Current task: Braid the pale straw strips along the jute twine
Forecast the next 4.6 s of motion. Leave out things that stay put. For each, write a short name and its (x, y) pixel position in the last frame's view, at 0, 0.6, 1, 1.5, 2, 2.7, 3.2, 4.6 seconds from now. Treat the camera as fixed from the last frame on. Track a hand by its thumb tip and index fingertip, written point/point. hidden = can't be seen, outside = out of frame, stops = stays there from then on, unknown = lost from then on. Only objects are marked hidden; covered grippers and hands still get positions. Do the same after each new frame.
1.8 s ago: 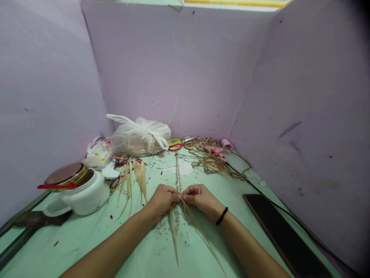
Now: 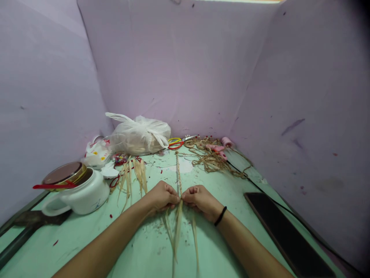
pale straw strip: (142, 180) (142, 180) (142, 180) (139, 185) (146, 197) (141, 203) (155, 210) (162, 220)
left hand: (179, 201)/(178, 204) (139, 168)/(137, 170) (142, 174)/(138, 180) (142, 172)/(136, 177) (145, 169)/(139, 176) (144, 180)/(145, 183) (160, 206)/(159, 206) (178, 201)/(175, 203)

